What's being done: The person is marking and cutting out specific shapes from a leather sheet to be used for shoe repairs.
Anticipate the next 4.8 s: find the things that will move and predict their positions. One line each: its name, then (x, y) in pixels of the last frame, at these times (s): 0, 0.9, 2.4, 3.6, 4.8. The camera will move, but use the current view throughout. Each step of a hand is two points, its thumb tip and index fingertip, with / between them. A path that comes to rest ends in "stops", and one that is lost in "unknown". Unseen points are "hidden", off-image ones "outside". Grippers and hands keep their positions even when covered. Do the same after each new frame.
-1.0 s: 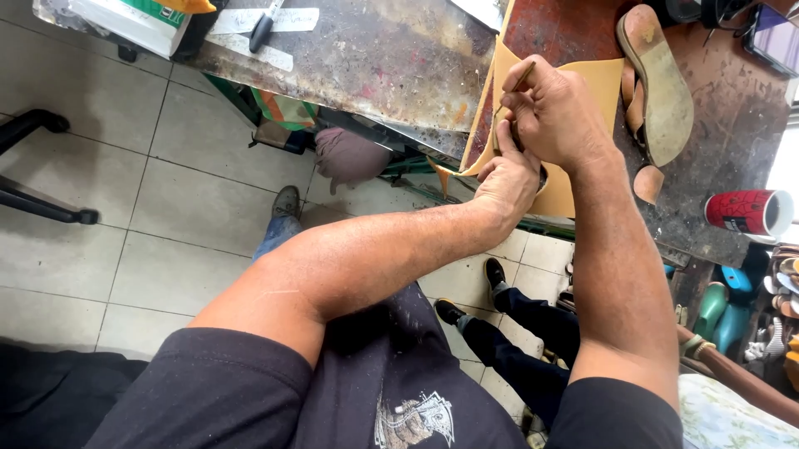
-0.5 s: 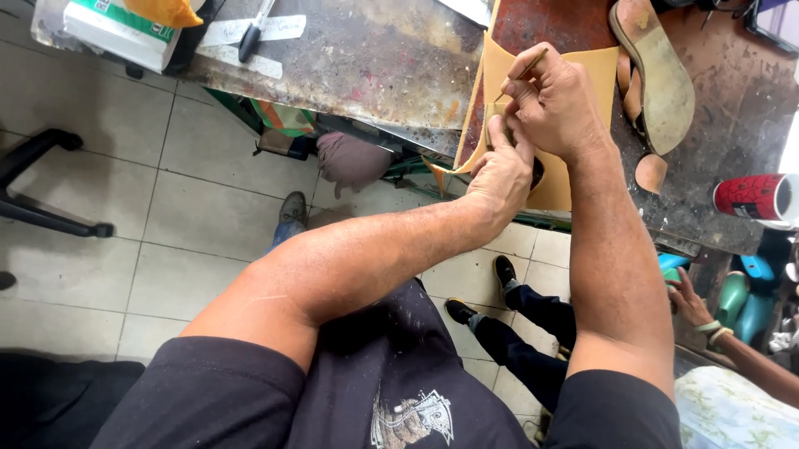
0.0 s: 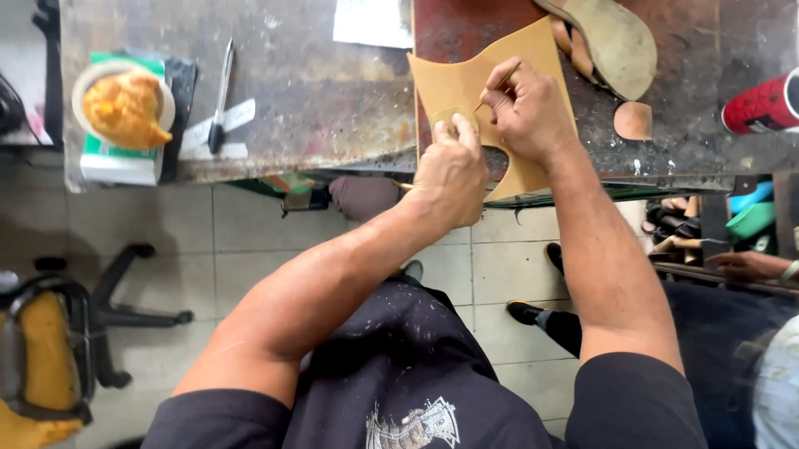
thin brass pen refill: (496, 87) (475, 158) hidden hidden hidden
left hand: (474, 181)/(472, 143) (458, 119)/(449, 123) (450, 176)/(451, 147) (453, 176)/(465, 130) (467, 177)/(466, 136)
right hand: (486, 94)/(491, 94) (459, 156)/(464, 158) (449, 89)/(444, 82) (454, 96)/(447, 96) (467, 93)/(446, 72)

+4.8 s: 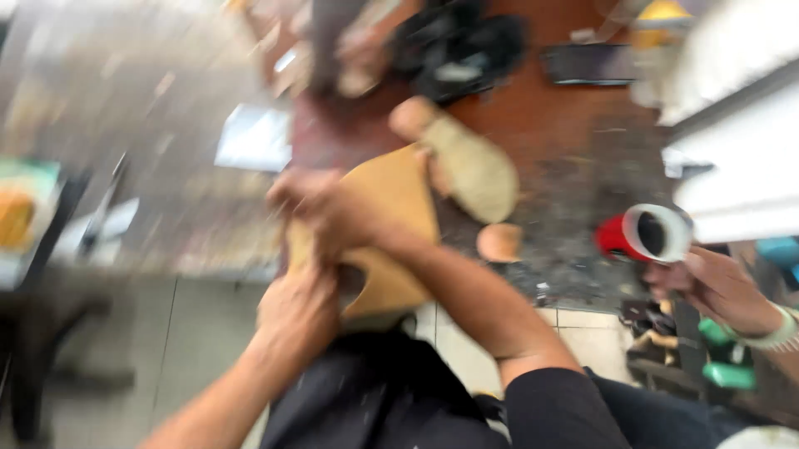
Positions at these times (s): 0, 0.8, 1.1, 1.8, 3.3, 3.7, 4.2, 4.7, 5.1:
thin brass pen refill: hidden (274, 221) (277, 220) (283, 216) hidden (330, 351) (311, 311) (260, 251) (227, 212)
small rounded heel template: hidden (311, 249) (345, 243) (316, 253) (307, 257) (313, 256) (230, 195) (184, 187) (178, 196)
left hand: (320, 300)/(322, 260) (328, 291)/(330, 252) (358, 304)/(362, 275) (315, 300)/(327, 262) (286, 269)/(302, 273) (294, 271)/(310, 250) (204, 207)/(237, 186) (180, 212)/(179, 170) (173, 226)/(149, 167)
right hand: (301, 228)/(277, 211) (262, 230)/(264, 230) (256, 262)/(245, 268) (263, 225)/(262, 226) (282, 291)/(278, 293) (309, 341)/(311, 340) (295, 302)/(307, 287) (207, 261)/(218, 224) (196, 272)/(205, 232)

